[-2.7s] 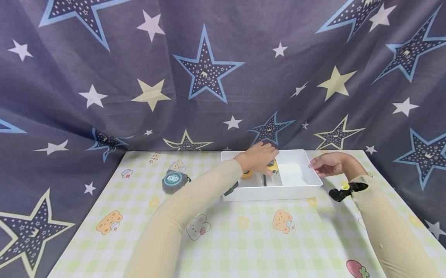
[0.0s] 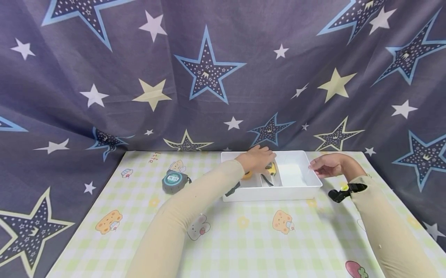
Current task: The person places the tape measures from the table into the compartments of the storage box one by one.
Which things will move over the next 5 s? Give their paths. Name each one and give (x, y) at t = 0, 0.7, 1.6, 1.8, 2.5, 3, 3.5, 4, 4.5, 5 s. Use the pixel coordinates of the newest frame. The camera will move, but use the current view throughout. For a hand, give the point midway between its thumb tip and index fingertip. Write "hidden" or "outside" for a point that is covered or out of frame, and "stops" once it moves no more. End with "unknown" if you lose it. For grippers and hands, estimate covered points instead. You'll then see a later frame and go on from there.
left hand: (267, 166) (266, 167) (267, 169) (267, 168) (264, 161) (250, 145) (204, 145) (183, 163) (176, 174) (174, 178)

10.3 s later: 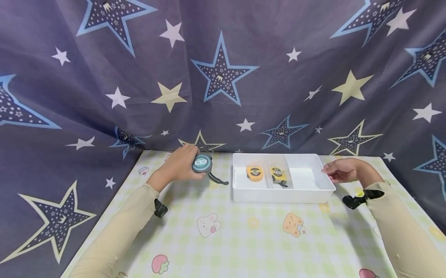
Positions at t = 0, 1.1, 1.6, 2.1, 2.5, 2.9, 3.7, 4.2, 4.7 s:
teal and gray tape measure: (202, 164) (229, 138) (255, 132) (277, 132) (286, 140) (290, 146) (295, 152) (300, 156) (303, 158)
left hand: (197, 165) (223, 140) (248, 134) (269, 134) (278, 142) (282, 148) (289, 149) (293, 154) (295, 157)

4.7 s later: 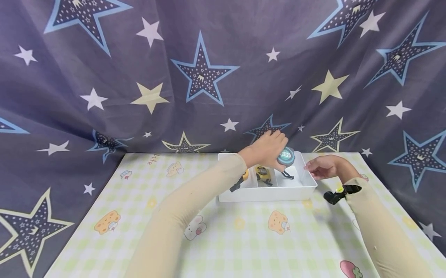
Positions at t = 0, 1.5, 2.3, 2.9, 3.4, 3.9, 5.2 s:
teal and gray tape measure: (286, 157) (295, 159) (295, 161) (295, 163) (295, 164) (296, 166) (294, 168)
left hand: (278, 155) (287, 156) (288, 159) (287, 161) (287, 163) (288, 165) (286, 168)

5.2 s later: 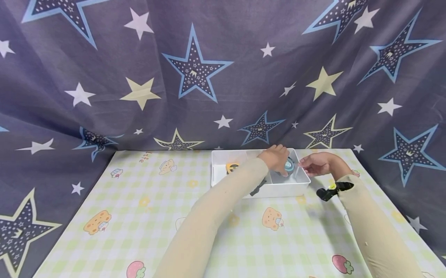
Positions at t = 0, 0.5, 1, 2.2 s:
teal and gray tape measure: (288, 165) (287, 166) (281, 171) (281, 171)

